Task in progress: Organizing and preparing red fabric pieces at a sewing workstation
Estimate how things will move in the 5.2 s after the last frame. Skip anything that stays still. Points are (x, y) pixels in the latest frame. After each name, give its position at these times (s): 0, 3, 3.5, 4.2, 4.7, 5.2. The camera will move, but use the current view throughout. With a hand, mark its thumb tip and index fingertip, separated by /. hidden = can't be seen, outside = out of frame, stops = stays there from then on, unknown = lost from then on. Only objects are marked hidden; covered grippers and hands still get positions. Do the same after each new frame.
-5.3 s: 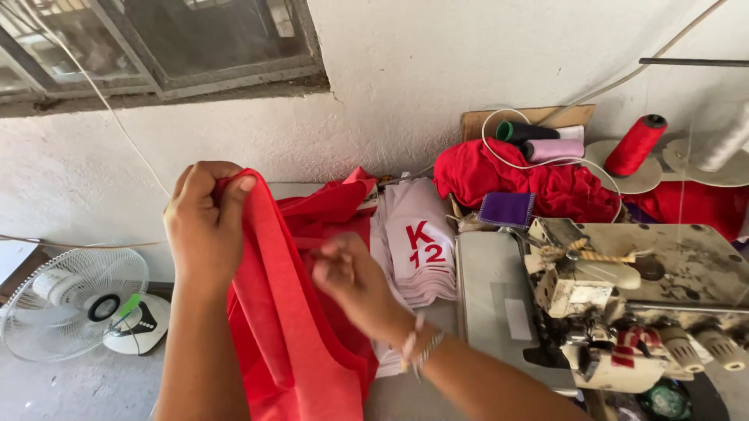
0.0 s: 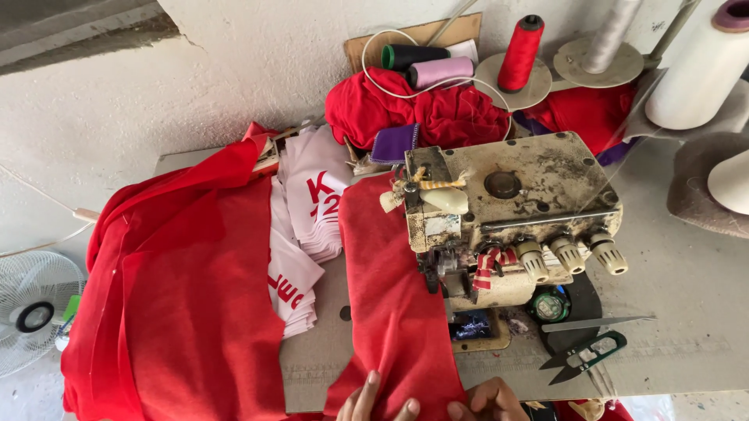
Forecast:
red fabric piece: (205, 310) (205, 310) (205, 310) (228, 284) (217, 290) (205, 293)

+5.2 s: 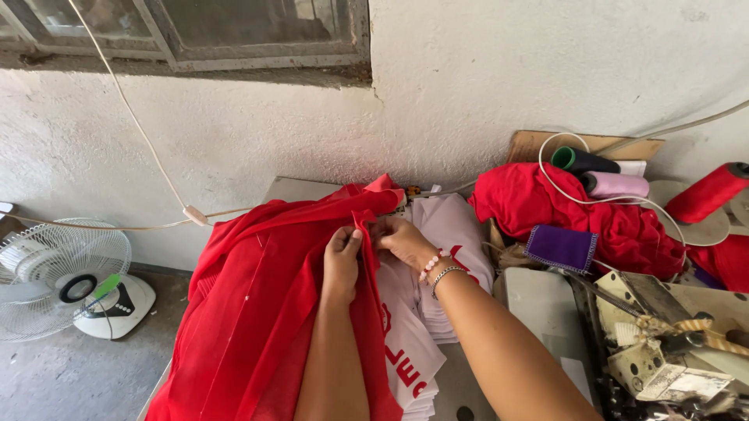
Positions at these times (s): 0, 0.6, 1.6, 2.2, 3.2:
red fabric piece: (293, 339) (294, 338) (288, 337) (288, 337) (264, 417)
left hand: (358, 233)/(365, 236) (378, 235)/(376, 232) (371, 230)/(366, 226) (371, 231)/(365, 229) (144, 319)/(150, 315)
right hand: (372, 249)/(367, 235) (368, 218)/(374, 222) (377, 225)/(373, 217) (381, 220)/(375, 214) outside

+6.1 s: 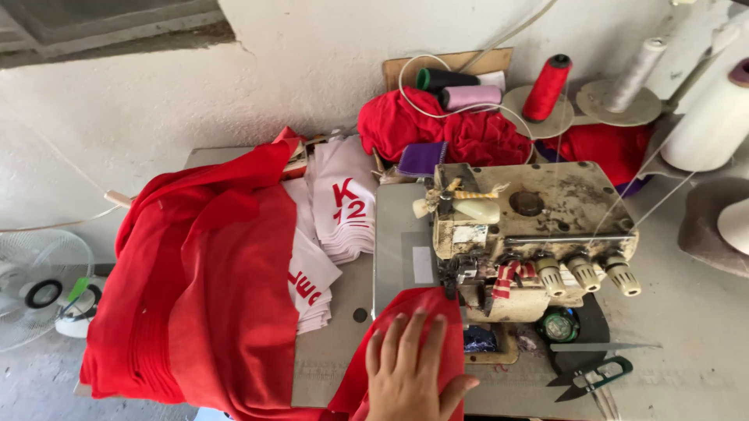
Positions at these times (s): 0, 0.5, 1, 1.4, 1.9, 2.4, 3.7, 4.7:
red fabric piece: (415, 339) (400, 343) (419, 350) (412, 328) (409, 300) (407, 312) (391, 250) (513, 394)
left hand: (479, 375)/(441, 314) (438, 333)/(432, 290) (432, 291)/(426, 251) (422, 255)/(417, 217) (420, 358)/(412, 333) (422, 412)/(421, 409) (417, 312)/(406, 276) outside/(418, 405)

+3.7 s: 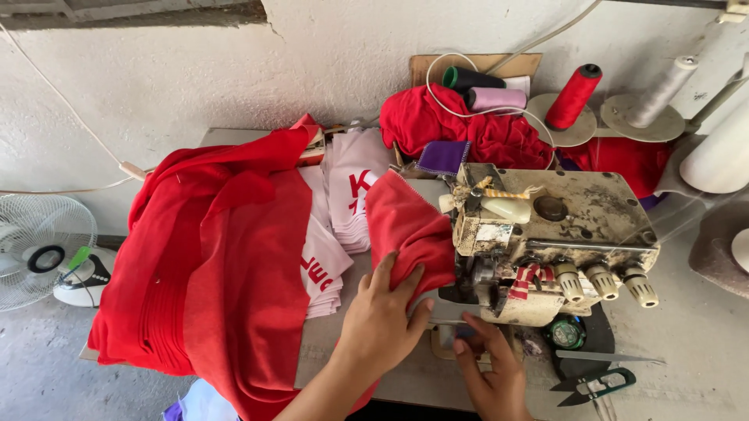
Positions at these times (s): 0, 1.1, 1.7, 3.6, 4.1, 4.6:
red fabric piece: (407, 240) (509, 394) (420, 373) outside hidden hidden
red fabric piece: (252, 287) (252, 287) (252, 287) (252, 287) (252, 287) (249, 260)
left hand: (428, 302)/(420, 267) outside/(422, 392) (437, 396)/(413, 399) unknown
right hand: (460, 343)/(467, 313) (636, 357)/(627, 348) (435, 420)/(432, 396) outside unknown

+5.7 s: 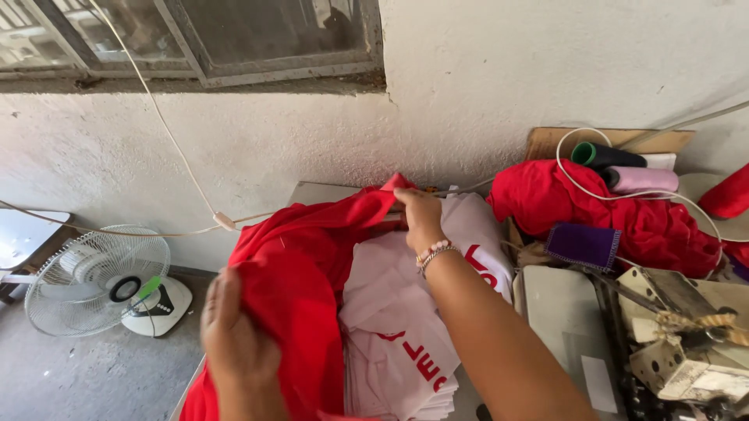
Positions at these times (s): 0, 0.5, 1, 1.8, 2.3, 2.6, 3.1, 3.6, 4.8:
red fabric piece: (307, 292) (468, 330) outside outside outside outside outside outside outside
right hand: (394, 190)/(396, 191) (642, 188)/(638, 78) outside unknown

